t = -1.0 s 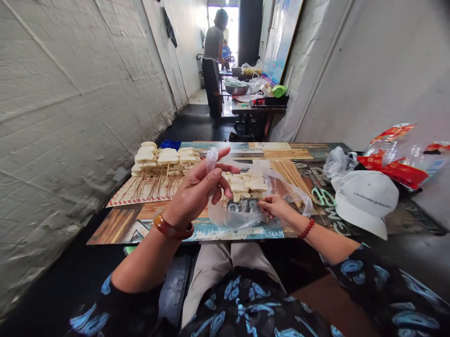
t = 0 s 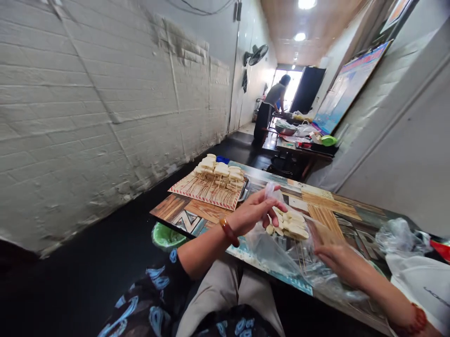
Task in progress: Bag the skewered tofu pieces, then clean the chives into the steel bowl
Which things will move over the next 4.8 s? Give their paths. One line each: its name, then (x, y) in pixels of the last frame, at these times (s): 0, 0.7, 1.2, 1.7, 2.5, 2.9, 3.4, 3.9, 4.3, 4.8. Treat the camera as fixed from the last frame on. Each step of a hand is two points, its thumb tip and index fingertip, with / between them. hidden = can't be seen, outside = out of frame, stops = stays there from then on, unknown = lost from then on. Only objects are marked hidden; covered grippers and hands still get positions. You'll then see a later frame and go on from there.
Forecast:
clear plastic bag: (288, 242) (285, 223) (285, 223) (285, 223) (285, 223) (285, 223) (285, 223) (302, 240) (303, 232) (286, 223)
bunch of tofu skewers: hidden (217, 172) (218, 171) (219, 161) (214, 154) (211, 151) (277, 151) (379, 208) (345, 238) (287, 209)
left hand: (280, 198)/(282, 188) (197, 179)/(197, 182) (203, 181)/(199, 185) (209, 178)/(204, 182) (208, 176)/(205, 187) (206, 180)/(206, 188) (252, 196)/(251, 188) (294, 225)/(294, 231) (281, 182)/(279, 188) (282, 180)/(287, 175)

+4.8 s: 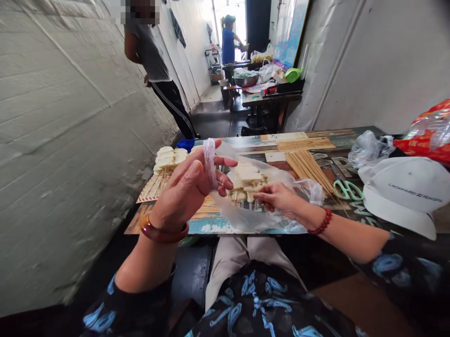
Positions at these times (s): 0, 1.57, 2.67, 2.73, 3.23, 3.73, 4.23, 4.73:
clear plastic bag: (253, 192) (264, 198) stops
bunch of tofu skewers: (248, 178) (238, 200) hidden hidden hidden hidden hidden hidden
bunch of tofu skewers: hidden hidden (163, 160) (161, 158) (168, 167) (169, 165) (179, 140) (228, 152)
left hand: (201, 159)/(223, 144) (162, 185)/(171, 190) (167, 179)/(170, 187) (167, 181)/(172, 187) (178, 186)/(180, 193) (173, 186)/(177, 192) (197, 186)/(199, 195) (201, 188)/(204, 174)

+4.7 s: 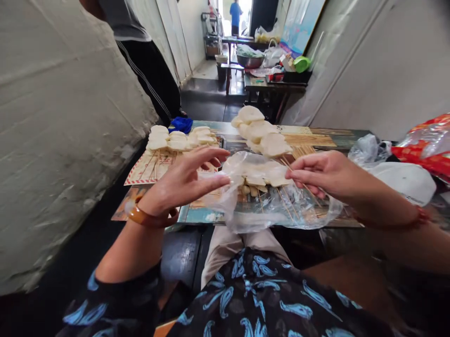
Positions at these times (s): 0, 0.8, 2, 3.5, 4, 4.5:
clear plastic bag: (271, 192) (258, 184) (266, 187) stops
bunch of tofu skewers: (262, 134) (282, 186) hidden hidden hidden hidden
bunch of tofu skewers: hidden hidden hidden (144, 136) (144, 143) (161, 144)
left hand: (231, 174)/(228, 157) (252, 146)/(250, 146) (172, 157)/(180, 155) (163, 170)/(162, 178) stops
right hand: (284, 179)/(288, 180) (293, 215)/(298, 220) (292, 181)/(287, 184) (173, 153)/(172, 158) (158, 161)/(162, 166) unknown

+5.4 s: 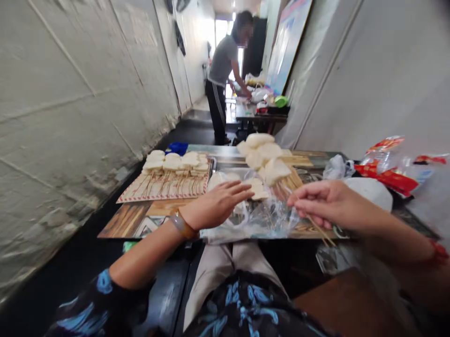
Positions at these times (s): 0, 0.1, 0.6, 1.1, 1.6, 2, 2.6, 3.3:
clear plastic bag: (252, 208) (252, 208) (243, 204) (239, 201) (247, 196) (248, 198) (247, 210) (232, 212)
bunch of tofu skewers: (266, 159) (287, 172) (274, 196) (250, 193) (260, 183) (256, 183) (223, 195) hidden
left hand: (233, 204)/(256, 195) (235, 201)/(255, 198) (218, 173)/(216, 173) (224, 152)/(222, 157) (221, 147)/(226, 156) (220, 153)/(227, 159) (201, 176)/(213, 174) (159, 186)/(164, 188)
right hand: (286, 206)/(288, 208) (297, 217)/(296, 220) (281, 229)/(287, 234) (278, 227)/(280, 231) (266, 210)/(265, 215) (256, 207)/(258, 211) (261, 199)/(263, 202) (191, 181)/(193, 182)

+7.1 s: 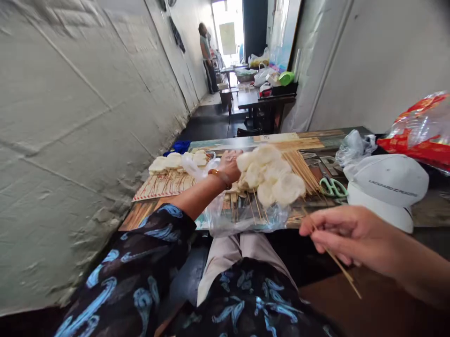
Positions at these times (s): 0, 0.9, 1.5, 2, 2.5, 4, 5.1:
clear plastic bag: (243, 197) (246, 198) (251, 192) (245, 200) (239, 191) (238, 195) (245, 189)
bunch of tofu skewers: (271, 178) (266, 179) (284, 178) (255, 190) (261, 183) (255, 177) hidden
left hand: (245, 165)/(247, 165) (240, 145)/(243, 149) (245, 158)/(250, 157) (229, 156)/(236, 155) (201, 142)/(200, 122) (209, 168)/(208, 146) unknown
right hand: (306, 238)/(301, 239) (276, 213)/(276, 218) (286, 215)/(286, 215) (262, 223)/(262, 225) (272, 215)/(271, 217) (261, 198)/(262, 201) (275, 206)/(279, 202)

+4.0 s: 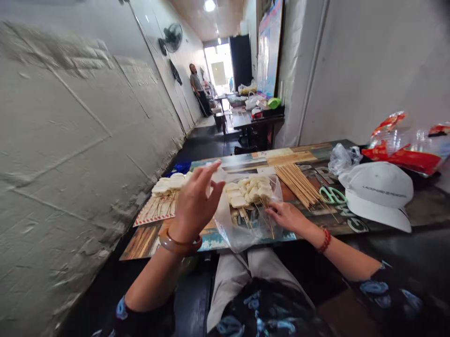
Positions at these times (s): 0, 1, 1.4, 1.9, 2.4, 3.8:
clear plastic bag: (246, 208) (252, 203) (253, 202) (256, 200) (257, 211) (255, 202)
right hand: (267, 210)/(268, 213) (281, 217)/(284, 213) (285, 216)/(290, 211) (300, 217)/(301, 219) (303, 200)/(295, 209) (300, 175)/(297, 160)

